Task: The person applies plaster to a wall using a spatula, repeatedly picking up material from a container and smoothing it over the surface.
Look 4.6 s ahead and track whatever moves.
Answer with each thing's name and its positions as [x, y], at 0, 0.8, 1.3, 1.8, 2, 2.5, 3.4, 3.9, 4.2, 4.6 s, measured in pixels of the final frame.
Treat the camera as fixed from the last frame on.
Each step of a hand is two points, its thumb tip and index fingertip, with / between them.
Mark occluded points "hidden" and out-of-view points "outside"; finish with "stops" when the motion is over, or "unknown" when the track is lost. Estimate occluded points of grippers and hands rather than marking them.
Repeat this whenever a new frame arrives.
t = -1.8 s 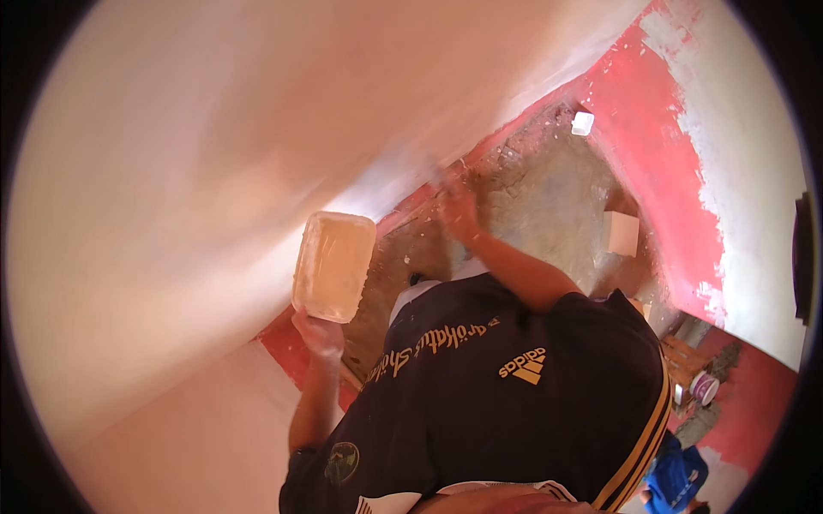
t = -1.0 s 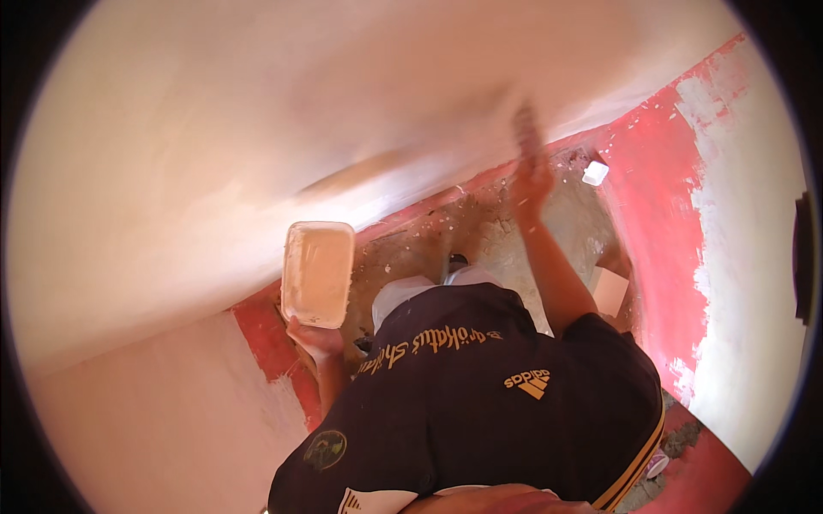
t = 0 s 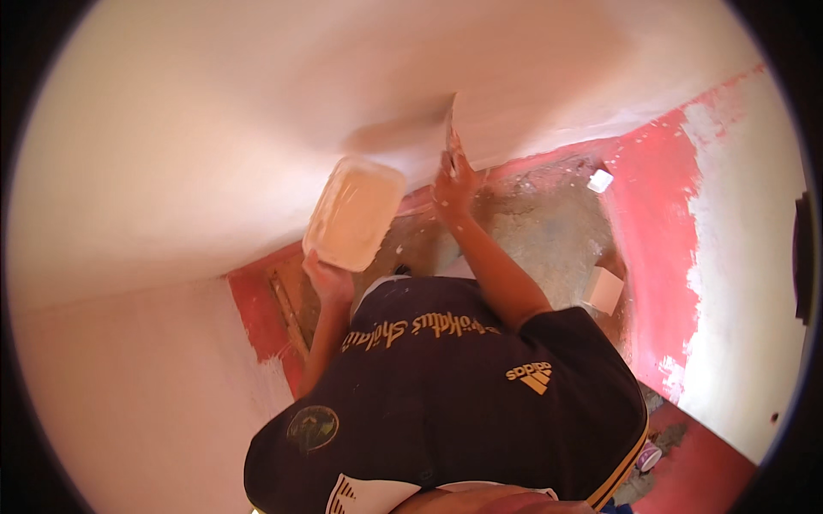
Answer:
rectangular plastic tub of plaster: [354, 213] [358, 227] [365, 212] [441, 185] [464, 184] [474, 177] [346, 213] [315, 228] [325, 222] [317, 222]
wide plaster spatula: [451, 126] [353, 219] [371, 216] [466, 173] [493, 147] [553, 122] [590, 86] [530, 103] [471, 77] [584, 98]
left hand: [309, 251]/[314, 227] [310, 204]/[328, 191] [314, 190]/[341, 175] [398, 154]/[418, 148] [420, 154]/[440, 147] [416, 176]/[434, 162] [295, 225]/[312, 208] [269, 235]/[287, 218] [276, 227]/[298, 211] [272, 230]/[289, 215]
right hand: [455, 149]/[468, 127] [393, 204]/[350, 188] [405, 197]/[359, 190] [486, 156]/[454, 139] [515, 122]/[484, 99] [574, 131]/[571, 111] [583, 93]/[591, 85] [537, 110]/[552, 84] [455, 100]/[468, 83] [578, 104]/[590, 91]

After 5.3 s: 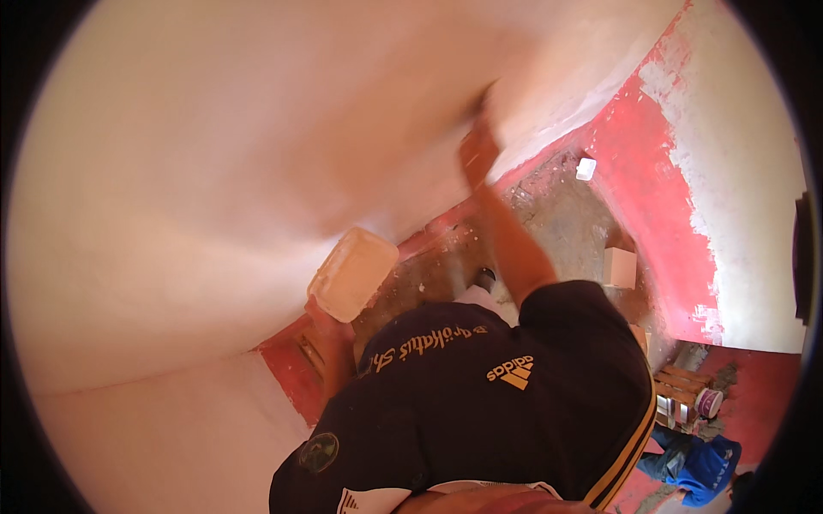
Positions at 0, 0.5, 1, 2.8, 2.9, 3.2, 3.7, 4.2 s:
rectangular plastic tub of plaster: [354, 274] [357, 281] [353, 275] [323, 285] [326, 277] [330, 277] [330, 273] [329, 269]
wide plaster spatula: [489, 105] [573, 90] [568, 83] [549, 119] [557, 118] [427, 179] [449, 136] [559, 68]
left hand: [311, 292]/[325, 273] [315, 295]/[325, 280] [319, 288]/[326, 273] [297, 308]/[310, 288] [300, 302]/[313, 282] [311, 300]/[309, 281] [311, 288]/[311, 271] [336, 295]/[312, 282]
right hand: [487, 121]/[489, 107] [560, 97]/[562, 88] [568, 90]/[567, 76] [536, 132]/[539, 122] [531, 130]/[535, 120] [428, 197]/[427, 181] [453, 161]/[460, 141] [548, 89]/[556, 77]

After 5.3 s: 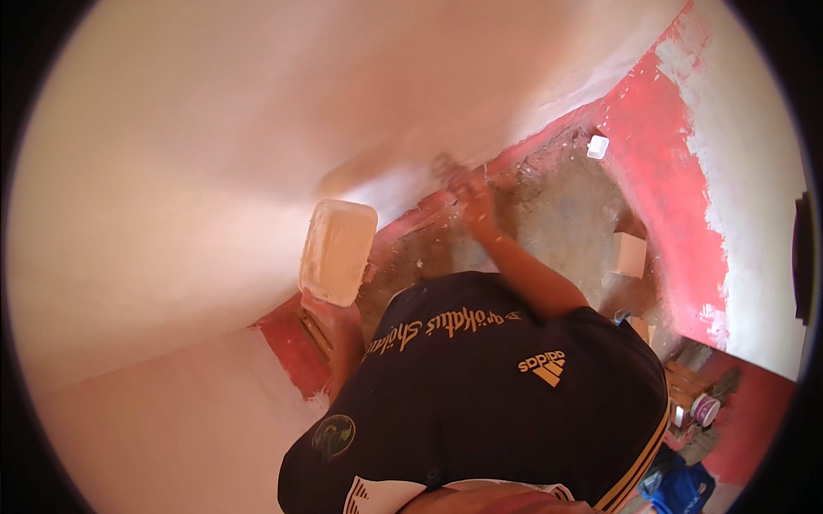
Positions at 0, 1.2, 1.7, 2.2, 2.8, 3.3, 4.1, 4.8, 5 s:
rectangular plastic tub of plaster: [338, 252] [535, 149] [541, 142] [543, 144] [549, 145] [552, 142] [545, 142] stops
wide plaster spatula: [450, 172] [608, 118] [601, 121] [614, 136] [615, 106] stops
left hand: [308, 280]/[312, 258] [482, 162]/[489, 143] [487, 160]/[494, 137] [490, 156]/[498, 137] [503, 151]/[506, 133] [503, 149]/[509, 133] [495, 152]/[505, 135] stops
right hand: [459, 183]/[452, 175] [617, 138]/[616, 123] [609, 132]/[604, 123] [624, 145]/[619, 132] [631, 128]/[629, 113] [622, 140]/[619, 132] [614, 134]/[610, 127] [622, 132]/[620, 118] [623, 129]/[623, 118]

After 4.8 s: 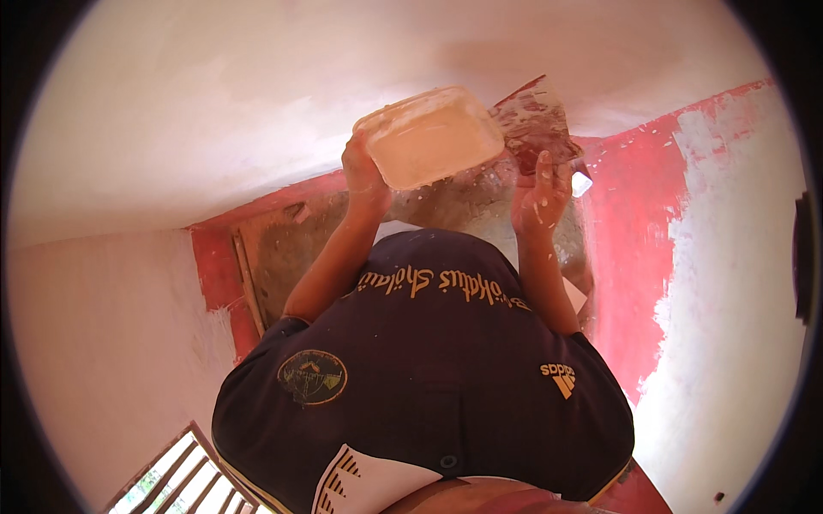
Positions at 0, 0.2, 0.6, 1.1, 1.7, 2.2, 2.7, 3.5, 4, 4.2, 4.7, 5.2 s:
rectangular plastic tub of plaster: [428, 137] [427, 139] [427, 140] [426, 143] [427, 141] [419, 144] [415, 156] [411, 182] [394, 174] [398, 173] [400, 157] [421, 170]
wide plaster spatula: [535, 125] [536, 121] [520, 128] [537, 132] [506, 140] [506, 167] [519, 186] [558, 156] [456, 130] [458, 140] [471, 130] [470, 113]
left hand: [358, 129]/[386, 117] [356, 132]/[383, 119] [363, 130]/[386, 120] [361, 135]/[385, 122] [364, 132]/[383, 116] [344, 132]/[370, 118] [339, 142]/[360, 128] [353, 154]/[365, 140] [327, 142]/[361, 138] [327, 145]/[359, 141] [329, 151]/[357, 143] [361, 185]/[378, 165]
right hand: [540, 156]/[548, 139] [544, 153]/[551, 140] [524, 161]/[524, 153] [547, 163]/[553, 149] [506, 173]/[507, 158] [506, 181]/[506, 162] [519, 200]/[517, 179] [581, 175]/[593, 153] [503, 124]/[459, 111] [499, 124]/[450, 116] [491, 113]/[466, 105] [475, 89]/[451, 75]

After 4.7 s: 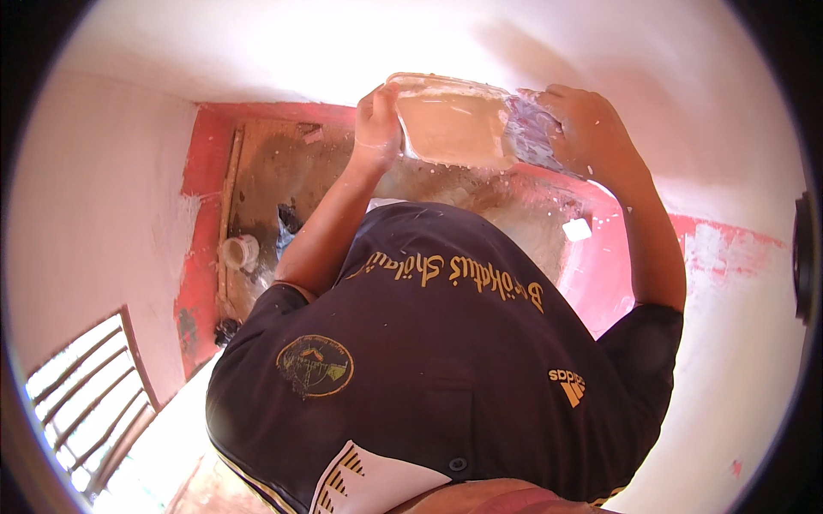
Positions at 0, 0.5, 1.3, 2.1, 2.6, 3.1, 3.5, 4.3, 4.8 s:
rectangular plastic tub of plaster: [453, 122] [463, 144] [461, 192] [470, 213] [453, 214] [455, 217] [447, 213] [457, 178] [470, 170]
wide plaster spatula: [535, 132] [539, 117] [521, 175] [518, 218] [511, 210] [489, 222] [470, 228] [504, 186] [556, 190]
left hand: [389, 84]/[418, 89] [401, 131]/[425, 120] [398, 172]/[422, 162] [421, 194]/[441, 173] [392, 208]/[421, 174] [390, 209]/[425, 173] [392, 194]/[426, 166] [426, 150]/[444, 148] [418, 154]/[442, 152]
right hand: [560, 128]/[543, 109] [555, 100]/[540, 76] [545, 176]/[520, 155] [533, 203]/[513, 178] [534, 196]/[516, 173] [527, 215]/[498, 207] [504, 215]/[468, 212] [519, 157]/[502, 135] [579, 191]/[575, 174]

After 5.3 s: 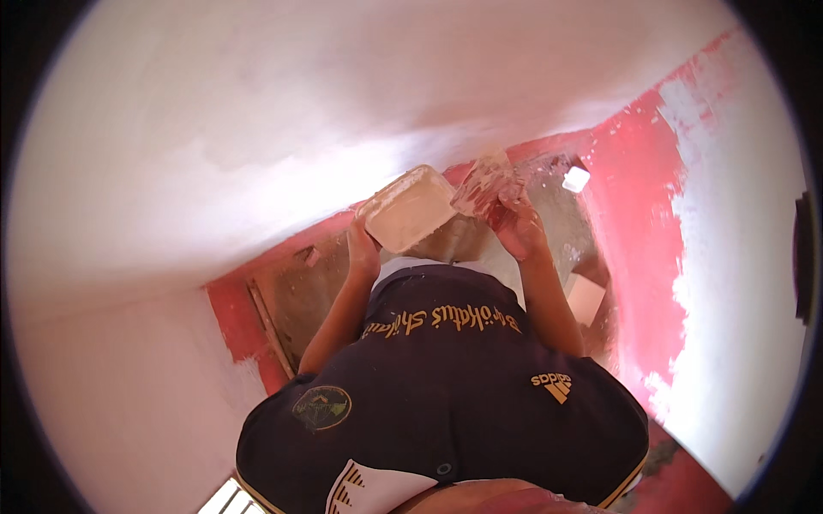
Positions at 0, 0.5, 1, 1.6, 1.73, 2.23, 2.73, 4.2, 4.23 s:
rectangular plastic tub of plaster: [408, 208] [398, 200] [386, 202] [381, 206] stops
wide plaster spatula: [487, 185] [524, 177] [499, 128] [496, 130] [453, 153] [454, 154] [475, 148] [529, 131] [526, 131]
left hand: [362, 211]/[379, 200] [361, 197]/[370, 189] [357, 197]/[366, 190] [361, 200]/[361, 197] [359, 198]/[359, 193] [352, 202]/[355, 197] [343, 199]/[352, 194] [355, 200]/[354, 194] [354, 200]/[353, 193]
right hand: [503, 195]/[497, 178] [530, 179]/[530, 169] [492, 136]/[494, 131] [486, 140]/[487, 132] [463, 167]/[466, 156] [440, 161]/[442, 153] [464, 159]/[469, 153] [517, 146]/[517, 141] [514, 143]/[514, 139]

